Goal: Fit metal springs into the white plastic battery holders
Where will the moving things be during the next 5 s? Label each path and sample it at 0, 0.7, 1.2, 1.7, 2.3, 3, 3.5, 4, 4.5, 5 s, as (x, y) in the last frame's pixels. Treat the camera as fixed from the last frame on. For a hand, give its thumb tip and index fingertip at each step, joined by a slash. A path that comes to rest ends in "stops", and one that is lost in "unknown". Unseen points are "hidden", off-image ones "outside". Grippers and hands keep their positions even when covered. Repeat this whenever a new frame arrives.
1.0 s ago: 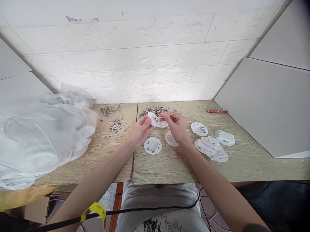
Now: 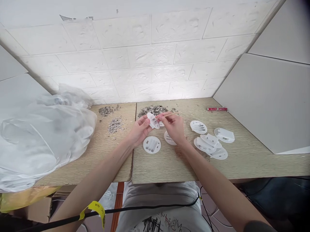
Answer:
white round plastic battery holder: (153, 121) (152, 119) (152, 119) (152, 119) (151, 122) (143, 121) (149, 124) (146, 123) (149, 127) (149, 148)
white round plastic battery holder: (152, 144) (152, 144) (152, 144) (152, 144) (152, 144) (159, 140) (175, 140) stops
white round plastic battery holder: (171, 137) (171, 137) (171, 137) (171, 137) (171, 137) (177, 134) (188, 133) stops
thin wooden stick: (165, 115) (165, 115) (164, 115) (164, 115) (167, 124) (165, 124) (163, 124) (158, 131) (161, 131) hidden
left hand: (150, 119)/(153, 116) (150, 118)/(150, 115) (150, 117)/(150, 115) (150, 117)/(150, 114) (152, 119)/(150, 116) (146, 116)/(143, 115) (149, 119)/(146, 120) (147, 124)/(146, 123) (150, 125)/(150, 124) (149, 143)/(147, 145)
right hand: (159, 115)/(157, 120) (159, 114)/(157, 117) (158, 115)/(156, 119) (159, 114)/(157, 118) (156, 117)/(156, 119) (158, 146)/(157, 147) (155, 121)/(154, 118) (151, 120)/(149, 121) (153, 123)/(151, 124) (154, 140)/(153, 143)

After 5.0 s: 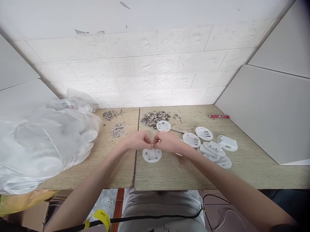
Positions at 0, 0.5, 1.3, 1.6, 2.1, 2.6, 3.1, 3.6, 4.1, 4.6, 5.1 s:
white round plastic battery holder: (152, 154) (152, 157) (153, 151) (151, 124) (148, 128) (156, 129) (152, 129) stops
thin wooden stick: hidden hidden hidden (168, 128) (164, 136) (170, 129) (172, 127) (167, 125) (166, 126) (167, 124) (168, 124)
left hand: (152, 148)/(150, 151) (151, 152)/(152, 152) (157, 143)/(152, 148) (153, 124)/(153, 124) (150, 128)/(152, 127) (151, 125)/(156, 124) (146, 121)/(154, 124) stops
right hand: (156, 146)/(156, 148) (158, 147)/(157, 152) (155, 141)/(157, 144) (155, 123)/(155, 122) (153, 129)/(153, 130) (160, 122)/(158, 124) (158, 124)/(159, 124) (157, 127)/(157, 125) (157, 127)/(156, 127) (157, 127)/(156, 125) (160, 123)/(159, 123)

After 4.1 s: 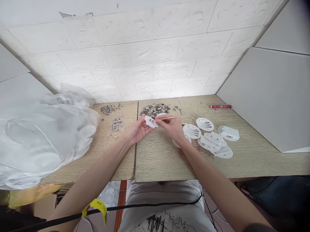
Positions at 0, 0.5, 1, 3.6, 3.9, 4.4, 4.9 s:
white round plastic battery holder: (151, 122) (150, 121) (150, 120) (155, 131) (155, 126) (155, 123) (153, 123)
thin wooden stick: (166, 118) (166, 116) (168, 116) hidden hidden (160, 112) (160, 113)
left hand: (145, 114)/(151, 118) (144, 113)/(152, 118) (144, 113)/(152, 118) (156, 125)/(157, 121) (155, 125)/(157, 120) (152, 123)/(155, 117) (149, 116)/(154, 120)
right hand: (156, 120)/(155, 119) (156, 119)/(155, 118) (158, 115)/(158, 115) (141, 114)/(140, 110) (151, 112)/(151, 112) (156, 116)/(154, 116) (156, 117)/(156, 121)

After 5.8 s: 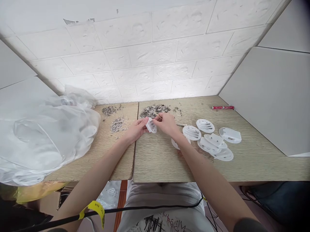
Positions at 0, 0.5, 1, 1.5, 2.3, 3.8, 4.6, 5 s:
white round plastic battery holder: (151, 126) (150, 125) (150, 124) (149, 123) (148, 124) (145, 126) (145, 127) (144, 128)
metal tweezers: (180, 125) (180, 125) (180, 125) (180, 125) (174, 122) (155, 122) (154, 124) (151, 126)
left hand: (148, 117)/(153, 123) (147, 116)/(152, 122) (147, 116)/(152, 121) (146, 115)/(151, 119) (144, 114)/(151, 119) (143, 116)/(148, 120) (142, 117)/(145, 122) (142, 117)/(144, 124)
right hand: (154, 121)/(156, 123) (154, 120)/(157, 123) (154, 118)/(160, 124) (170, 117)/(172, 121) (173, 123)/(173, 123) (153, 123)/(159, 127) (153, 125)/(154, 129) (152, 127)/(156, 131)

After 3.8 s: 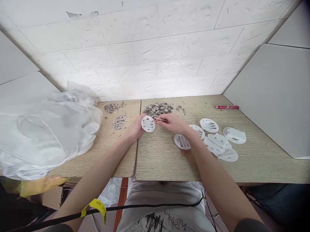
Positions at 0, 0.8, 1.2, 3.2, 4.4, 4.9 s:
metal tweezers: (161, 120) (159, 122) (158, 124) stops
left hand: (145, 114)/(151, 118) (145, 115)/(148, 120) (145, 115)/(147, 122) stops

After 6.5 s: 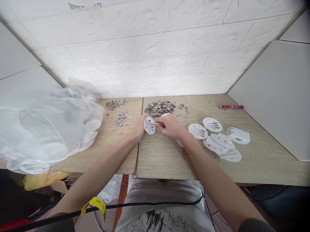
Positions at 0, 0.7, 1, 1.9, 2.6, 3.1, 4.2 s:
white round plastic battery holder: (149, 126) (150, 124) (151, 125) (157, 132) (161, 137) (158, 131) (146, 146)
metal tweezers: (158, 124) (161, 122) (159, 123) (162, 118) stops
left hand: (147, 113)/(147, 120) (147, 113)/(148, 119) (148, 113)/(149, 120) (156, 118)/(158, 121) (160, 133)/(162, 133) (157, 125)/(160, 127) (149, 139)/(152, 145)
right hand: (158, 125)/(159, 129) (158, 124)/(159, 127) (158, 125)/(161, 129) (162, 119)/(163, 124) stops

